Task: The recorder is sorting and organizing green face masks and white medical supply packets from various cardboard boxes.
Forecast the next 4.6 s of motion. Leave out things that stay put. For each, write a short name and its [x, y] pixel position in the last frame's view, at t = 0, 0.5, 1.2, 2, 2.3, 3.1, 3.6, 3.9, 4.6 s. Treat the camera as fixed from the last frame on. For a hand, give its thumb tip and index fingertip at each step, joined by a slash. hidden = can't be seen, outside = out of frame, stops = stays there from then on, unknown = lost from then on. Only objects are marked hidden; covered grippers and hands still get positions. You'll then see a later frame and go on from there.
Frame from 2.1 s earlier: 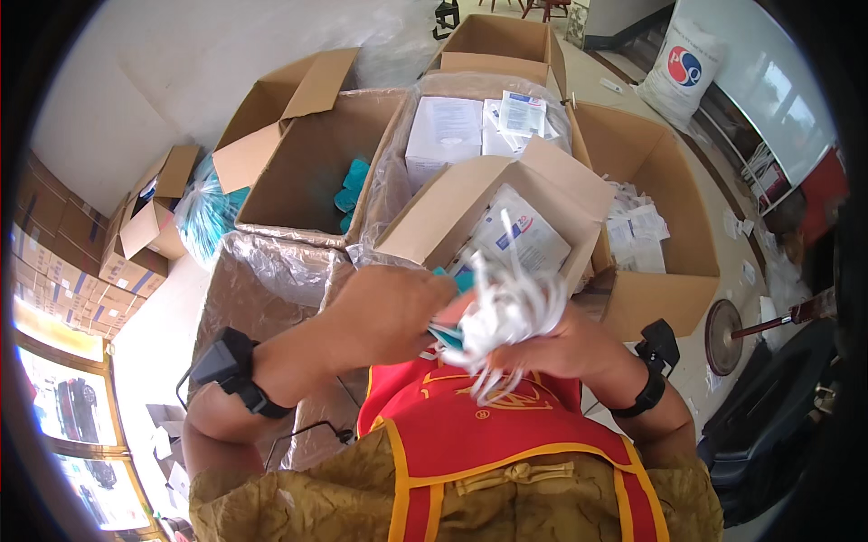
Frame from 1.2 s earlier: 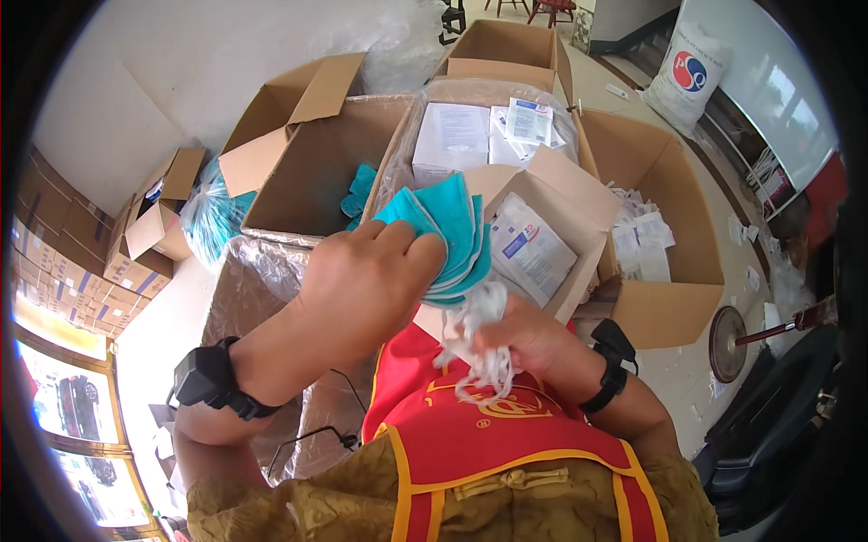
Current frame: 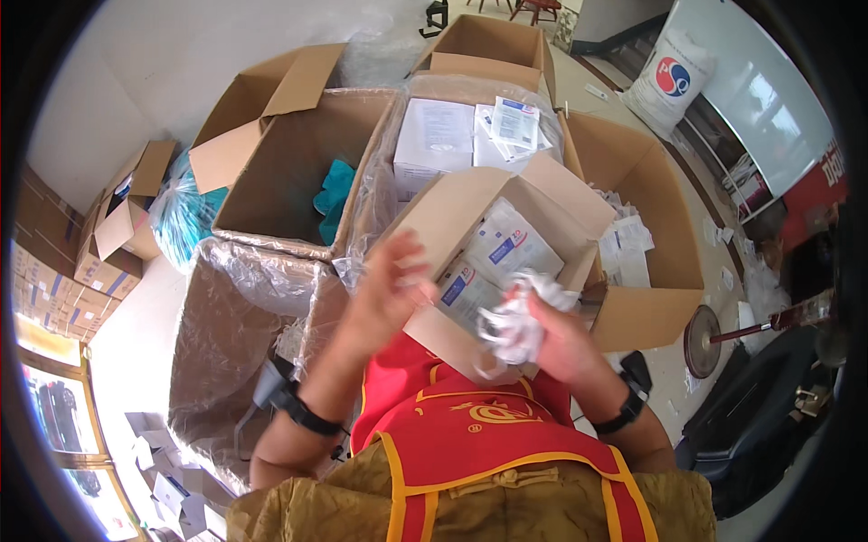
bundle of white elastic straps: [518, 320] [289, 298] hidden hidden hidden hidden hidden hidden hidden
white mask packet: [513, 245] [513, 245] [500, 271] [514, 299] [503, 304] [511, 373] [555, 298] [511, 305] hidden
white mask packet: hidden hidden hidden hidden hidden [525, 284] [525, 284] [475, 292] [560, 384]
bunch of teal masks with white straps: hidden hidden hidden hidden hidden hidden [372, 295] [384, 370] [455, 375]
left hand: [429, 286]/[403, 232] [260, 316]/[259, 281] [415, 305]/[406, 277] [495, 261]/[491, 255] [465, 243]/[464, 262] [488, 371]/[499, 345] [330, 307]/[324, 284] [354, 310]/[352, 302] [473, 274]/[465, 295]
right hand: [532, 294]/[506, 292] [475, 331]/[453, 308] [504, 241]/[506, 233] [503, 262]/[515, 257] [499, 292]/[496, 286] [507, 325]/[516, 324] [527, 247]/[524, 239] [480, 274]/[478, 264] [515, 345]/[513, 340]

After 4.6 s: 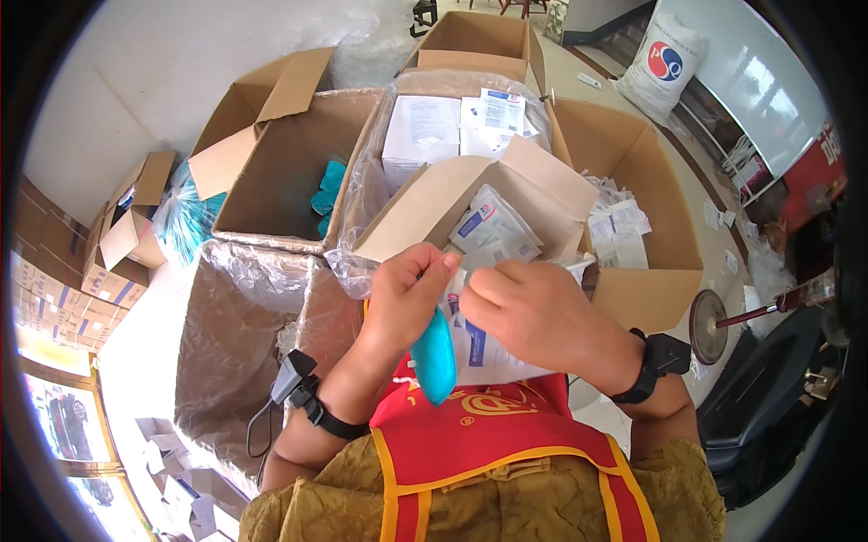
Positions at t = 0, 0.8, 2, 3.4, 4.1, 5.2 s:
white mask packet: [491, 339] [518, 366] [509, 318] [627, 318] hidden hidden
white mask packet: hidden [494, 269] [459, 297] [511, 305] hidden hidden
bunch of teal masks with white straps: [433, 355] [401, 398] [395, 366] [383, 375] [405, 346] [374, 357]
left hand: [446, 253]/[441, 275] [458, 357]/[452, 336] [371, 257]/[379, 302] [400, 309]/[400, 294] [412, 266]/[411, 252] [379, 269]/[372, 266]
right hand: [486, 321]/[482, 314] [471, 336]/[470, 334] [480, 283]/[484, 276] [564, 270]/[557, 270] [573, 200]/[563, 169] [452, 267]/[457, 262]

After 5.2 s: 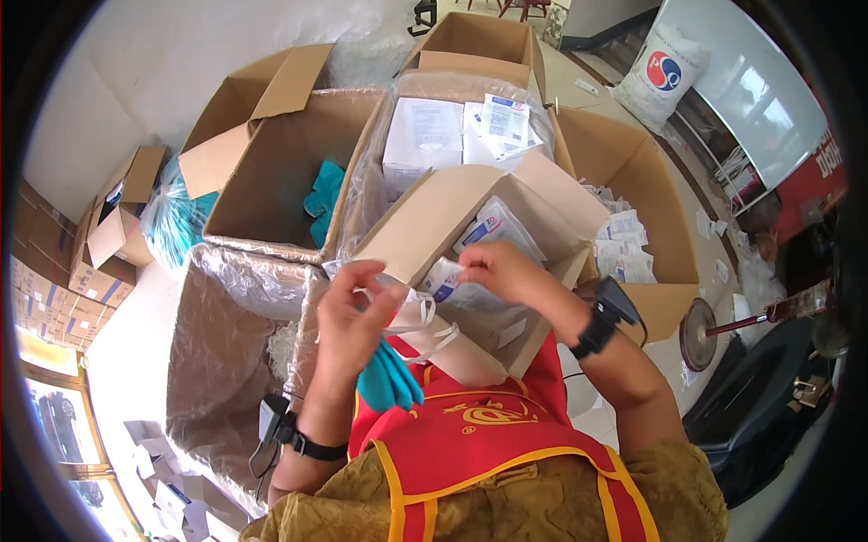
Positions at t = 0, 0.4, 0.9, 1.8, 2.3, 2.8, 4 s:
white mask packet: [458, 285] [494, 341] [505, 354] [566, 300] hidden hidden hidden
white mask packet: [499, 232] [499, 232] [499, 232] [499, 232] [503, 270] [506, 294] [554, 322]
bunch of teal masks with white straps: [388, 377] [451, 378] [415, 357] [399, 341] [378, 369] [396, 365] [440, 347]
left hand: [396, 285]/[387, 281] [476, 300]/[461, 310] [446, 268]/[436, 281] [388, 303]/[387, 282] [319, 273]/[341, 319] [407, 271]/[397, 272] [474, 253]/[467, 270]
right hand: [463, 281]/[468, 276] [489, 314]/[496, 307] [553, 409]/[567, 408] [554, 237]/[558, 233] [497, 241]/[502, 223] [481, 251]/[484, 246] [547, 398]/[546, 395]

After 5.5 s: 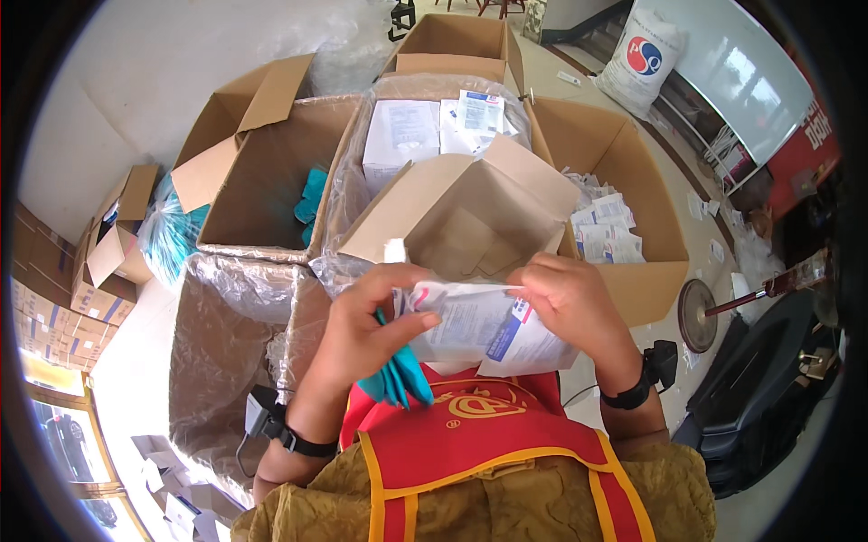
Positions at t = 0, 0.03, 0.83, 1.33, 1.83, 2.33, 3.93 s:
white mask packet: [488, 325] [487, 323] [494, 337] [499, 328] [647, 196] hidden hidden
white mask packet: hidden hidden hidden [433, 349] [433, 349] hidden [469, 311]
bunch of teal masks with white straps: [396, 374] [391, 373] [390, 378] [377, 367] [387, 314] [396, 310] [359, 329]
left hand: [424, 314]/[417, 292] [419, 315]/[414, 293] [426, 329]/[415, 313] [391, 313]/[389, 303] [357, 275]/[354, 258] [374, 252]/[376, 243] [444, 322]/[434, 310]
right hand: [520, 289]/[524, 282] [521, 288]/[525, 283] [511, 311]/[520, 308] [525, 324]/[539, 322] [676, 187]/[667, 186] [462, 288]/[453, 244] [493, 268]/[475, 207]

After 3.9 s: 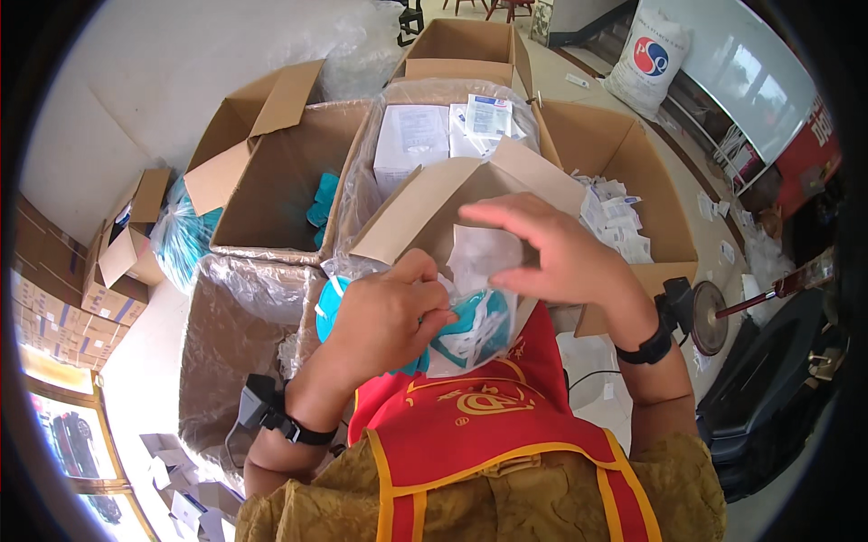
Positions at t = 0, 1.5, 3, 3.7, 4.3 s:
white mask packet: [475, 309] [440, 249] hidden hidden hidden
bunch of teal masks with white straps: [366, 325] [433, 359] [423, 291] [439, 339] [432, 363]
left hand: [450, 318]/[440, 307] [455, 299]/[450, 283] [355, 216]/[372, 212] [364, 277]/[396, 292] [390, 340]/[384, 327]
right hand: [497, 266]/[478, 206] [520, 252]/[503, 250] [475, 251]/[485, 256] [470, 356]/[454, 273] [448, 378]/[449, 321]

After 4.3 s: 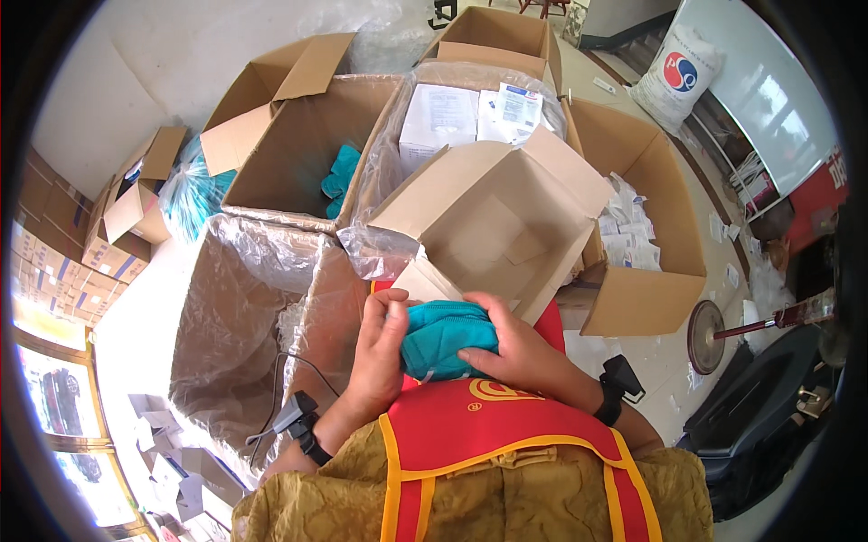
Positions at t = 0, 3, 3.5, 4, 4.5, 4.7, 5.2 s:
bunch of teal masks with white straps: [448, 340] [494, 285] [498, 273] [510, 215] [485, 202] [486, 181] [317, 122]
right hand: [462, 358]/[468, 300] [520, 311]/[527, 247] [525, 296]/[527, 234] [547, 238]/[552, 170] [521, 228]/[519, 138] [524, 233]/[527, 103] [513, 265]/[496, 267]

